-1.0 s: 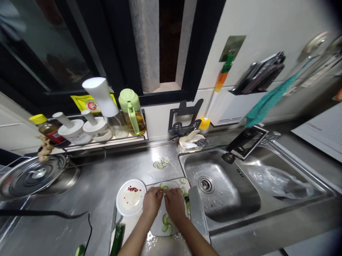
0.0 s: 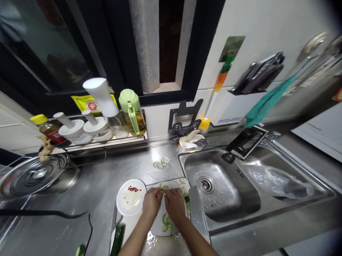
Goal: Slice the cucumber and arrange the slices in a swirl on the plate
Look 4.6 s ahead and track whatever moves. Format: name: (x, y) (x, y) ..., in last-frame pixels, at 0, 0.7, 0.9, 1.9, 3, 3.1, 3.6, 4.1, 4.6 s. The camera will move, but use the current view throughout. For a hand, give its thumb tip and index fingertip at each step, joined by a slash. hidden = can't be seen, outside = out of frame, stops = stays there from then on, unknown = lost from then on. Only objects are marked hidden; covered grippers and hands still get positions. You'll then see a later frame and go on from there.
left hand: (160, 192)/(163, 191) (159, 193)/(163, 189) (158, 192)/(161, 189) (135, 192)/(137, 194) (176, 204)/(177, 206) (176, 204)/(178, 206) (177, 204)/(178, 208) (176, 204)/(180, 206) (172, 204)/(176, 200)
right hand: (167, 195)/(163, 192) (167, 195)/(163, 192) (168, 195)/(163, 191) (168, 225)/(162, 222) (187, 220)/(180, 214) (188, 218)/(181, 213) (185, 212)/(180, 208) stops

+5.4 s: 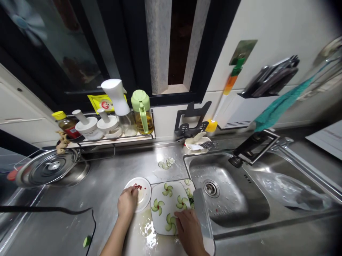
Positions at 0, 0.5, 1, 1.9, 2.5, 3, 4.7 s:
left hand: (135, 189)/(136, 189) (134, 189)/(135, 190) (165, 221)/(168, 223) (167, 225)/(171, 227) (166, 225)/(169, 225) (152, 225)/(149, 219) (159, 227)/(154, 219)
right hand: (179, 217)/(173, 215) (179, 217)/(174, 214) (182, 225)/(176, 222) (177, 230)/(171, 225) (182, 229)/(176, 224) unknown

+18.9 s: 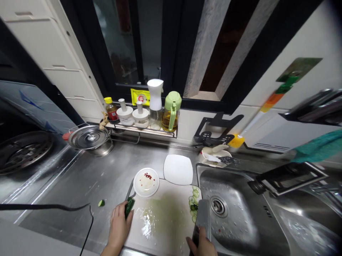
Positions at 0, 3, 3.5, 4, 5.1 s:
dark green cucumber: (128, 208) (166, 224) stops
cleaver with black handle: (203, 220) hidden hidden (180, 222) hidden
left hand: (130, 209)/(128, 201) (168, 231)/(170, 224) stops

